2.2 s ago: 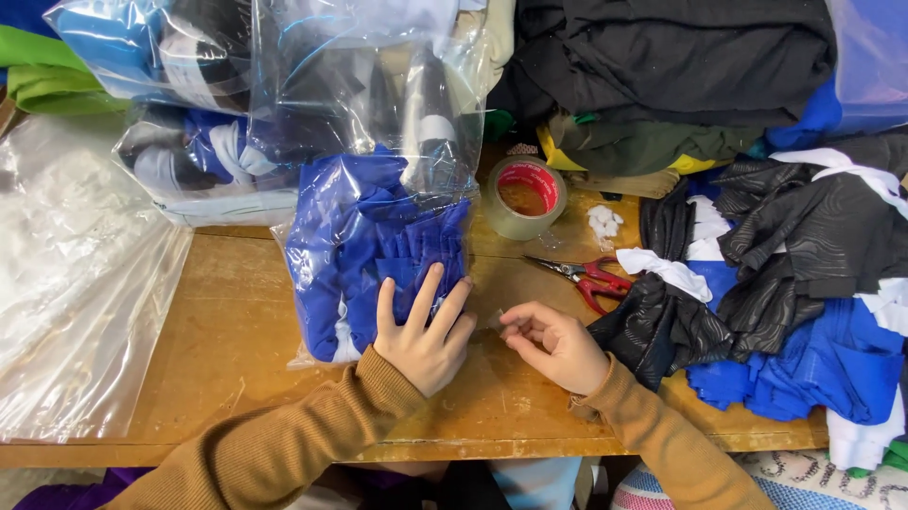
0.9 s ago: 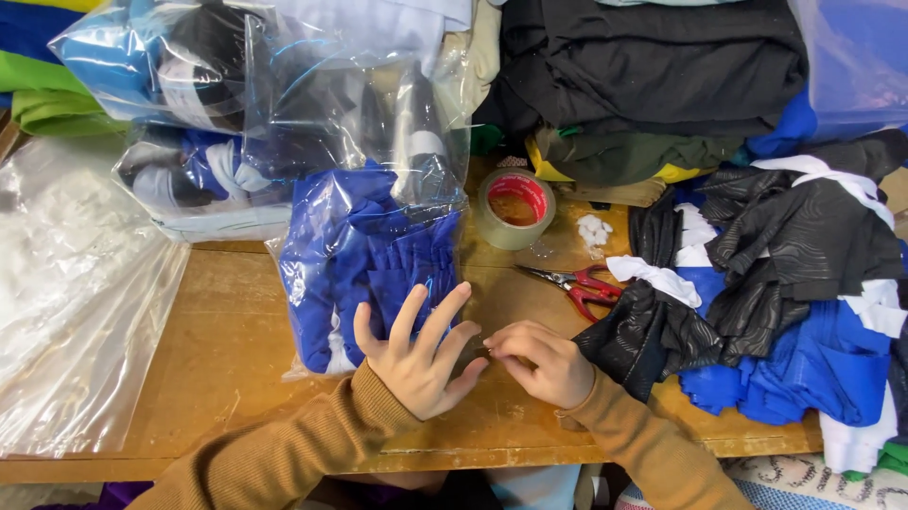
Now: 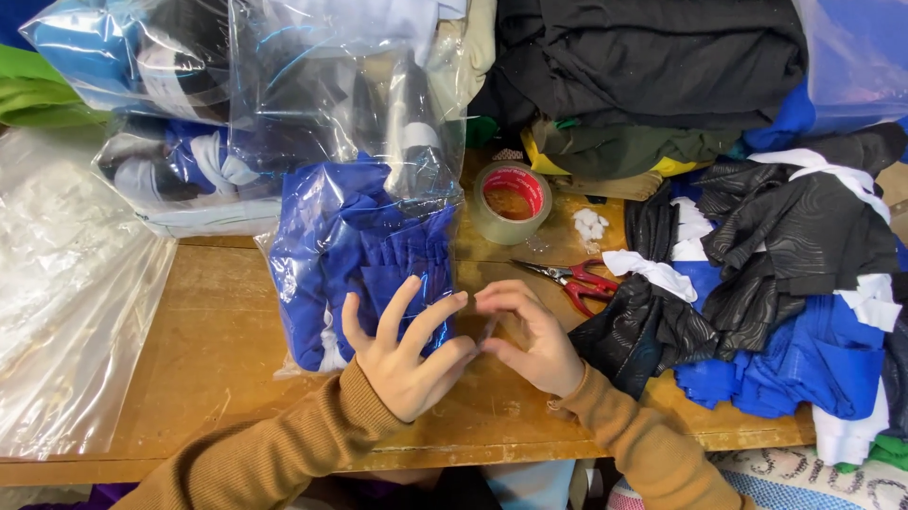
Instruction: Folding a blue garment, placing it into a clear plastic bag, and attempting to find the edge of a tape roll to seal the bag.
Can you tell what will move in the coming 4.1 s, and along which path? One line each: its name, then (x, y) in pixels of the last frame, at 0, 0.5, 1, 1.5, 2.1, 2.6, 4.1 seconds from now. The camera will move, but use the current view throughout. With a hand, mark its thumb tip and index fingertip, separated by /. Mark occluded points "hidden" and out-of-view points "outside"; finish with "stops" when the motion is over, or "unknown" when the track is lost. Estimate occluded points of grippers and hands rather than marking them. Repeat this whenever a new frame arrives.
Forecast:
small scrap of clear tape: (478, 334) (473, 345) (469, 356) (464, 365) (458, 356) (460, 353) (464, 345)
left hand: (472, 337)/(459, 350) (450, 368)/(476, 310) (445, 342)/(452, 319) (435, 332)/(451, 317) (431, 330)/(449, 314) (431, 334)/(451, 311) (442, 326)/(441, 311)
right hand: (483, 341)/(484, 308) (516, 343)/(522, 339) (466, 358)/(477, 356) (465, 361)/(476, 361) (459, 353)/(472, 353) (461, 351)/(477, 353) (466, 342)/(478, 342)

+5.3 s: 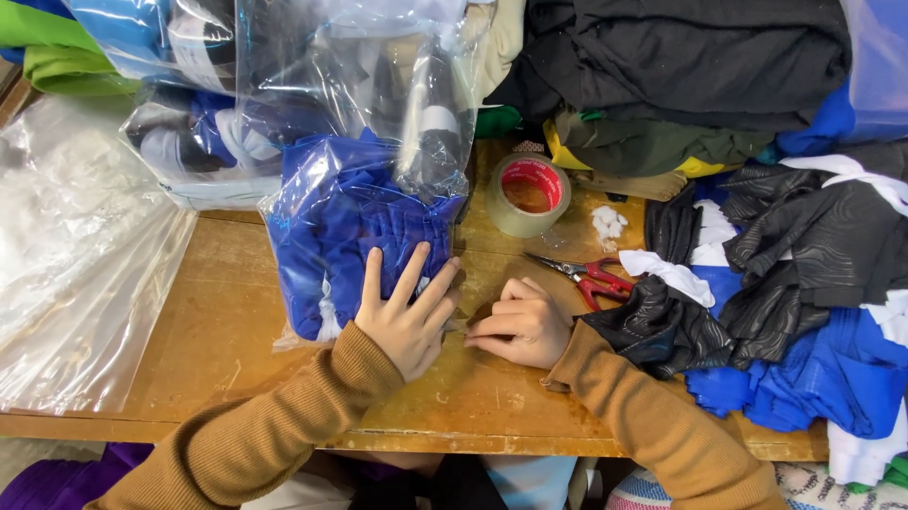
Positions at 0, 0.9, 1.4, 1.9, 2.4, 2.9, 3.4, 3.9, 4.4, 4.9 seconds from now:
small scrap of clear tape: (463, 334) (467, 334) (467, 330) (468, 308) (460, 298) (470, 309) (469, 327) (462, 338) (471, 324) (460, 290)
left hand: (430, 322)/(450, 292) (423, 331)/(452, 288) (440, 340)/(451, 291) (448, 311)/(443, 296) (446, 314)/(449, 288) (443, 309)/(447, 289) (442, 327)/(448, 288) (440, 313)/(448, 288) (438, 315)/(451, 285) (440, 315)/(458, 275)
right hand: (464, 336)/(466, 332) (480, 341)/(472, 338) (481, 339)/(472, 332) (482, 321)/(473, 311) (466, 299)/(466, 298) (475, 310)/(475, 310) (485, 328)/(477, 328) (470, 344)/(466, 347) (478, 329)/(477, 329) (466, 291)/(469, 289)

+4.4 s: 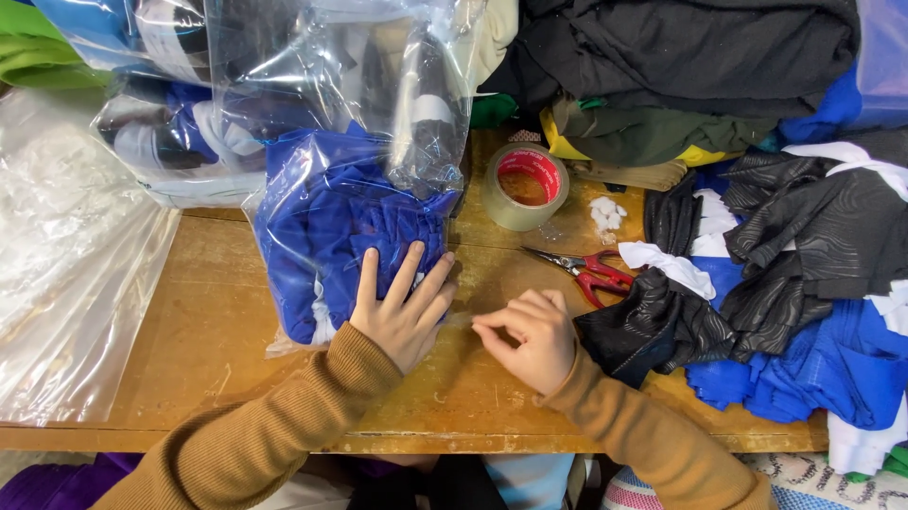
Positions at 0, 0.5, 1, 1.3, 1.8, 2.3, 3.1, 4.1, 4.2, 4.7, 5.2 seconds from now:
small scrap of clear tape: (470, 322) (458, 287) (465, 297) (467, 315) (467, 332) (438, 381) (478, 346) (470, 318) (469, 310) (458, 280) (461, 277)
left hand: (435, 313)/(448, 282) (437, 313)/(455, 272) (443, 317)/(453, 283) (446, 313)/(445, 294) (453, 306)/(442, 301) (451, 291)/(442, 303) (424, 331)/(452, 290) (452, 313)/(444, 312) (451, 311)/(439, 312) (447, 310)/(460, 275) (448, 308)/(461, 277)
right hand: (477, 326)/(476, 326) (464, 287)/(466, 285) (473, 299)/(472, 296) (477, 313)/(475, 315) (473, 333)/(475, 337) (441, 372)/(451, 383) (482, 341)/(483, 342) (486, 319)/(476, 316) (484, 314)/(477, 308) (462, 281)/(465, 287) (463, 276)/(465, 286)

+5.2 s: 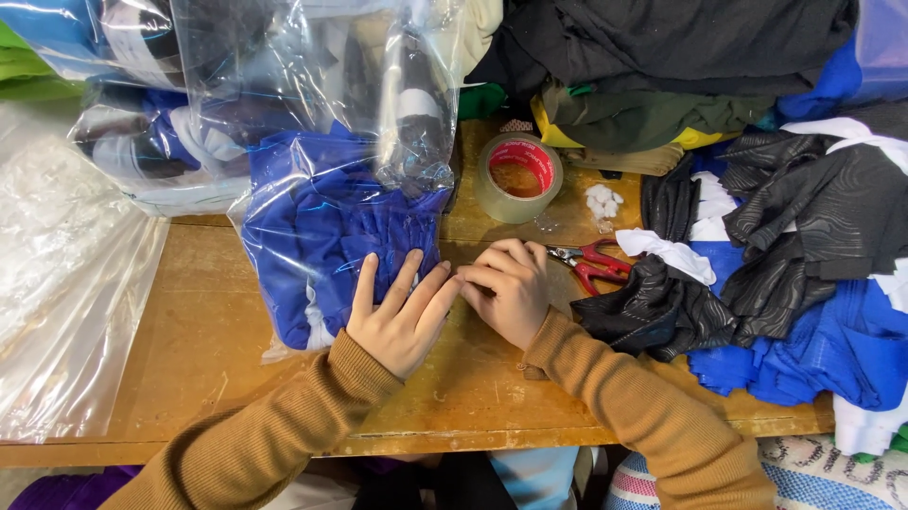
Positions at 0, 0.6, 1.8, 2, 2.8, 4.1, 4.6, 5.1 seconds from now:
clear plastic bag with blue garment: (342, 214) (342, 214) (328, 213) (336, 225) (358, 243) (250, 182) stops
clear tape roll with red core: (518, 177) (518, 177) (518, 177) (518, 177) (518, 177) (522, 179) (541, 252) (525, 288)
left hand: (443, 306)/(455, 274) (442, 308)/(458, 268) (312, 264)/(232, 208) (321, 273)/(272, 263) (312, 304)/(282, 311) (474, 332)/(493, 322) (450, 296)/(439, 246) (482, 337)/(465, 272)
right hand: (457, 272)/(461, 282) (479, 242)/(492, 243) (444, 281)/(461, 218) (446, 263)/(458, 239) (415, 309)/(433, 264) (507, 218)/(534, 197) (583, 308)/(574, 259) (623, 271)/(509, 222)

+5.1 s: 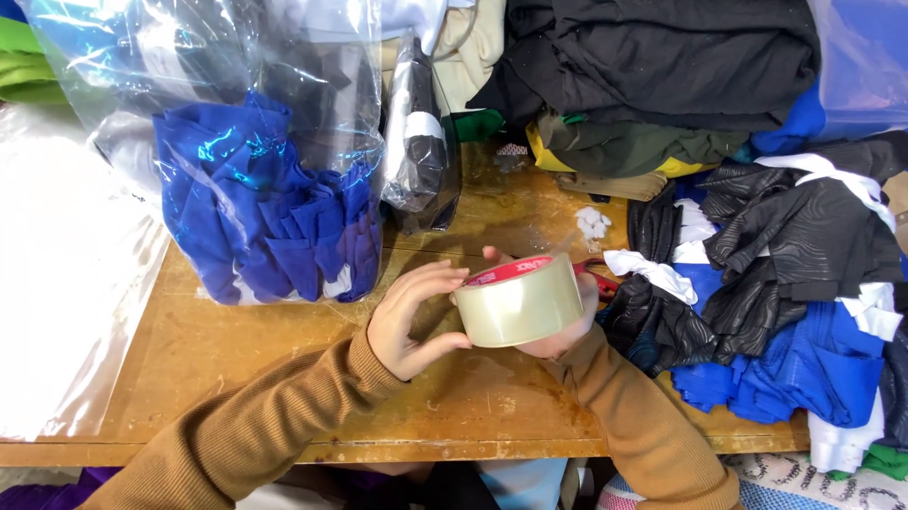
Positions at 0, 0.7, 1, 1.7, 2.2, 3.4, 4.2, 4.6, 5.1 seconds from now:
clear tape roll with red core: (518, 300) (470, 264) (492, 295) (510, 347) (494, 298) (495, 314) stops
left hand: (475, 347)/(462, 284) (468, 324)/(477, 326) (477, 348)/(494, 376) (473, 376)/(455, 310) (476, 353)/(475, 332) (469, 360)/(464, 278) (466, 362)/(460, 275) (439, 325)/(456, 276) (460, 356)/(458, 273)
right hand: (609, 287)/(504, 239) (554, 287)/(490, 272) (518, 304)/(497, 274) (531, 331)/(482, 289) (522, 304)/(488, 266) (507, 300)/(500, 278) (510, 303)/(490, 271) (510, 301)/(491, 269) (506, 299)/(491, 278)

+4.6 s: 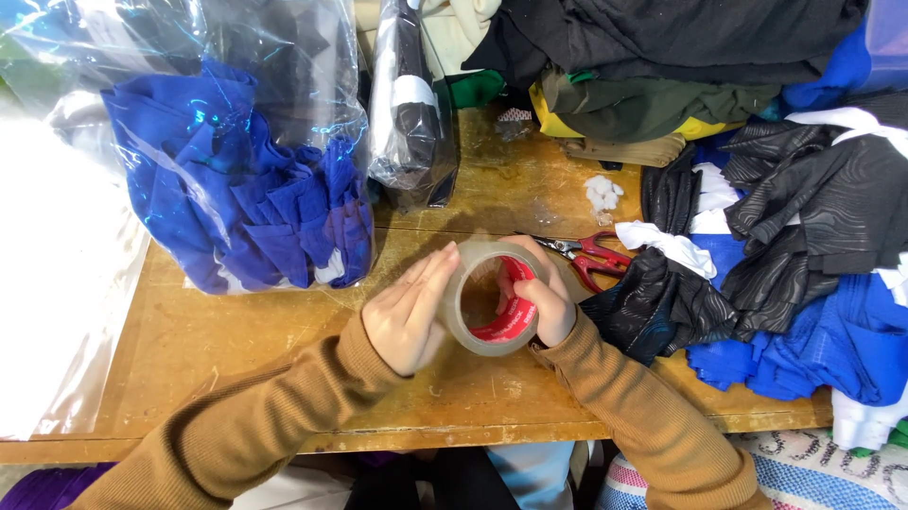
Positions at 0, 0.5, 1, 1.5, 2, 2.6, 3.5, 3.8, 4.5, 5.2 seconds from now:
clear tape roll with red core: (492, 296) (492, 294) (489, 289) (485, 284) (482, 281) (480, 290) (485, 285) stops
left hand: (439, 309)/(455, 257) (461, 342)/(457, 254) (462, 336)/(460, 246) (456, 332)/(457, 244) (453, 330)/(452, 239) (455, 335)/(454, 244) (447, 326)/(452, 242) (470, 337)/(449, 246) (465, 331)/(453, 245) (451, 336)/(456, 252)
right hand: (515, 280)/(494, 246) (511, 277)/(494, 256) (510, 272)/(495, 249) (507, 264)/(499, 226) (504, 263)/(489, 228) (495, 268)/(493, 225) (486, 264)/(511, 244) (502, 260)/(503, 230) (507, 267)/(494, 240) (515, 282)/(515, 267)

